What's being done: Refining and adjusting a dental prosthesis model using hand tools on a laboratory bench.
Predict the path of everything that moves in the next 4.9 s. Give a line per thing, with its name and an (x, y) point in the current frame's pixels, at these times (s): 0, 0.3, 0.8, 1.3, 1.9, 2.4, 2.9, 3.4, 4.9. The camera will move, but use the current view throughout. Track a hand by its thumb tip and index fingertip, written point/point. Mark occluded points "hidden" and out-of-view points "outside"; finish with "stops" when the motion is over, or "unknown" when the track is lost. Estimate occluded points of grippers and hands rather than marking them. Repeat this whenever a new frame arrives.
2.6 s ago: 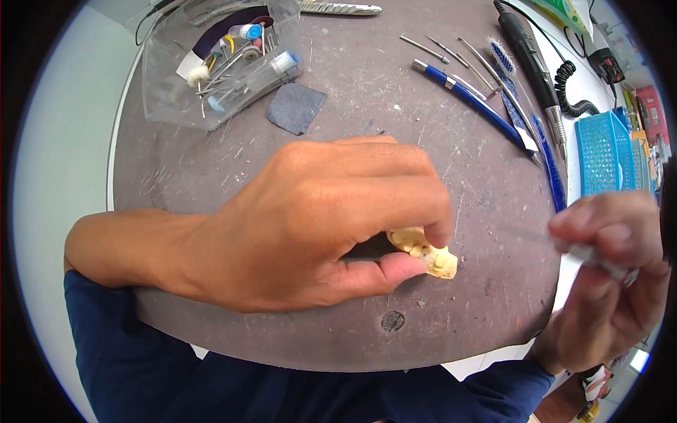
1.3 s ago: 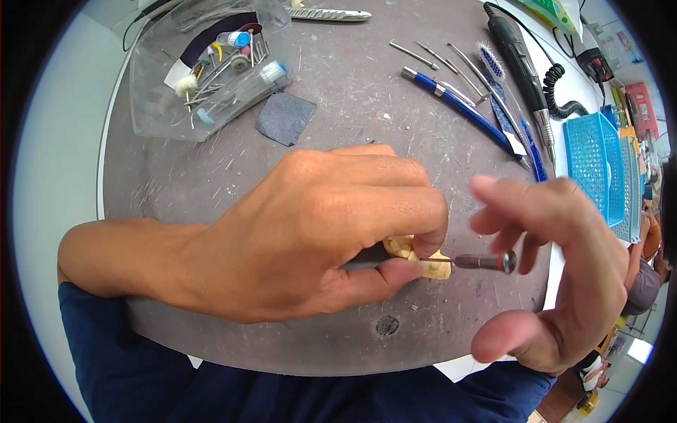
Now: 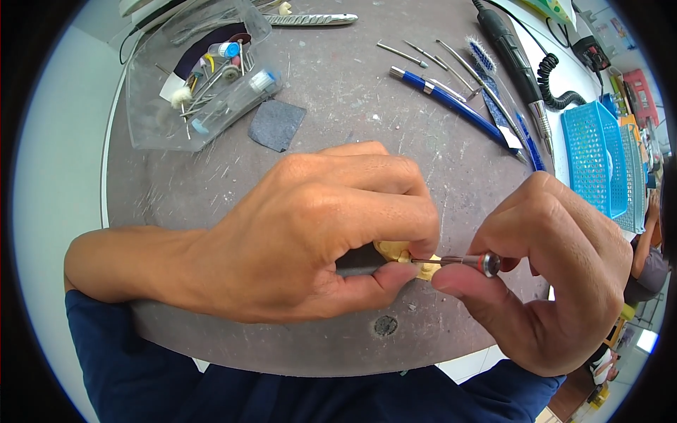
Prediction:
yellow dental cast: (407, 256) (403, 250) (412, 261) (409, 260) (406, 256) (403, 259) (393, 248) (400, 246) (383, 175)
small metal screwdriver: (461, 262) (462, 271) (462, 283) (461, 280) (492, 271) (467, 201) (455, 188) stops
small tooth crown: hidden (413, 262) hidden hidden hidden (411, 266) (413, 258) (422, 254) (345, 236)
left hand: (409, 287)/(411, 251) (406, 289)/(407, 248) (421, 286)/(412, 260) (407, 274)/(417, 257) (409, 275)/(410, 260) (383, 270)/(398, 246) (388, 268)/(396, 238) (387, 265)/(395, 230) (328, 202)/(338, 185)
right hand: (400, 299)/(480, 252) (424, 292)/(488, 264) (425, 302)/(481, 272) (442, 299)/(482, 260) (458, 294)/(522, 273) (482, 221)/(488, 205) (424, 277)/(428, 245) (434, 269)/(437, 242) (513, 88)/(548, 107)

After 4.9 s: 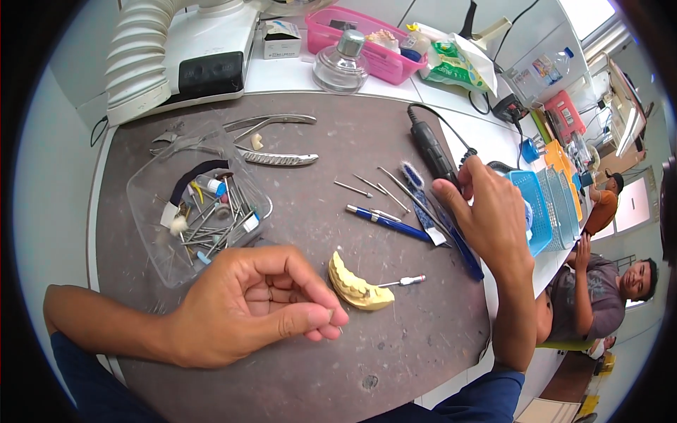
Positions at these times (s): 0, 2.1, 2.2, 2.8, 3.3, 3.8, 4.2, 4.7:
small tooth crown: (340, 329) (337, 281) (333, 281) (337, 285) (338, 288) (338, 286) (337, 288) hidden
black rotary handpiece: (439, 161) (443, 328) (439, 324) (447, 326) (448, 327) (453, 328) (441, 328) (444, 327)
left hand: (325, 310)/(327, 297) (323, 277)/(336, 276) (320, 278)/(333, 276) (322, 285)/(339, 277) stops
right hand: (439, 181)/(469, 186) (361, 319)/(378, 290) (361, 317)/(376, 288) (363, 318)/(377, 291) (373, 330)/(390, 292) (376, 324)/(394, 283) (359, 323)/(377, 289) (361, 323)/(378, 290)

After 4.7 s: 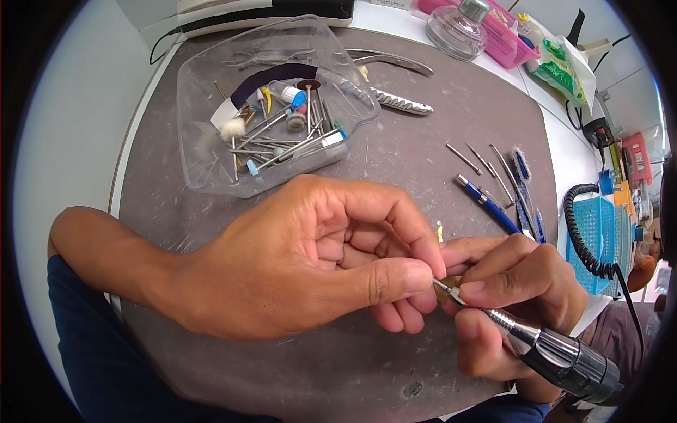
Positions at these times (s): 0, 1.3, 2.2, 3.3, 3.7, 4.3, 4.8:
black rotary handpiece: (546, 351) (546, 354) (547, 351) (548, 352) (553, 353) (544, 364) (544, 312)
right hand: (446, 326)/(478, 291) (447, 337)/(479, 297) (439, 326)/(473, 297) (437, 351)/(478, 302) (457, 347)/(490, 298) (443, 344)/(480, 307) (480, 289)/(502, 223)

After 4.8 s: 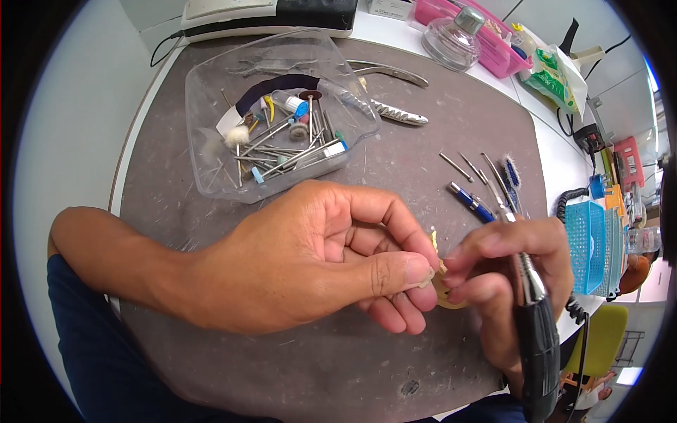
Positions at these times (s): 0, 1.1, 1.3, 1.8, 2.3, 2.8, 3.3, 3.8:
small tooth crown: (426, 279) (431, 276) (428, 277) (429, 276) (430, 276) (398, 288) (357, 271) hidden
black rotary handpiece: (533, 307) (496, 370) (491, 372) (487, 375) (561, 314) (532, 148) (525, 158) (525, 158)
right hand: (473, 287)/(493, 227) (423, 331)/(469, 313) (419, 332)/(463, 311) (419, 344)/(460, 312) (509, 278)/(545, 237) (521, 172)/(533, 182) (472, 273)/(508, 246) (451, 289)/(457, 281)

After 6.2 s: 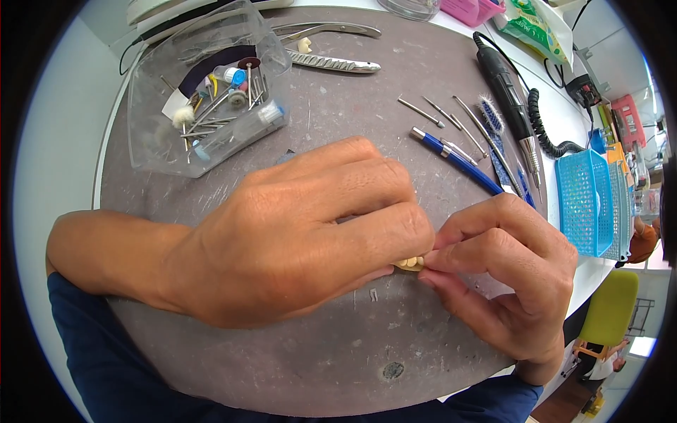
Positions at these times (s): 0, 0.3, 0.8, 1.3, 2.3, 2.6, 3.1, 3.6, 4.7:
yellow dental cast: (410, 262) (415, 261) (425, 260) (416, 255) (414, 257) (419, 251) (412, 249) (413, 253) (407, 251)
small metal screwdriver: (463, 247) (463, 247) (463, 247) (516, 217) (469, 263) (477, 255) (463, 257) (465, 265) (475, 260)
left hand: (392, 268)/(408, 239) (393, 269)/(408, 240) (388, 271)/(408, 244) (379, 271)/(411, 246) (381, 259)/(412, 237) (388, 259)/(422, 238) (403, 263)/(419, 242) (399, 269)/(420, 244) (399, 272)/(421, 239)
right hand: (427, 276)/(441, 266) (425, 275)/(441, 251) (446, 271)/(473, 230) (517, 238)/(530, 219) (443, 284)/(464, 245) (461, 271)/(477, 232) (471, 262)/(460, 235) (465, 295)/(467, 240) (474, 273)/(525, 204)

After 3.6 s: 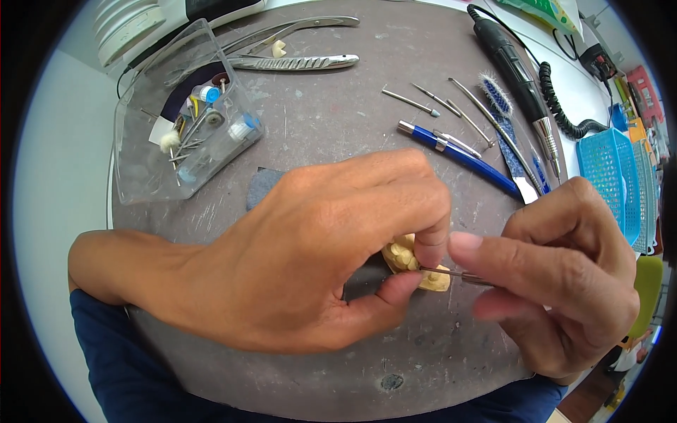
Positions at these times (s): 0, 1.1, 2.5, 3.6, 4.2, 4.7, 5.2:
small metal screwdriver: (465, 277) (474, 273) (395, 326) (481, 270) (472, 277) (457, 288) (477, 286)
left hand: (396, 279)/(416, 253) (396, 282)/(418, 247) (392, 270)/(413, 251) (406, 282)/(427, 252) (409, 281)/(416, 256) (413, 293)/(415, 257) (413, 288)/(419, 263)
right hand: (468, 307)/(467, 249) (481, 282)/(532, 210) (428, 356)/(393, 349) (485, 286)/(529, 255) (477, 284)/(515, 259) (458, 328)/(497, 277) (440, 311)/(501, 276)

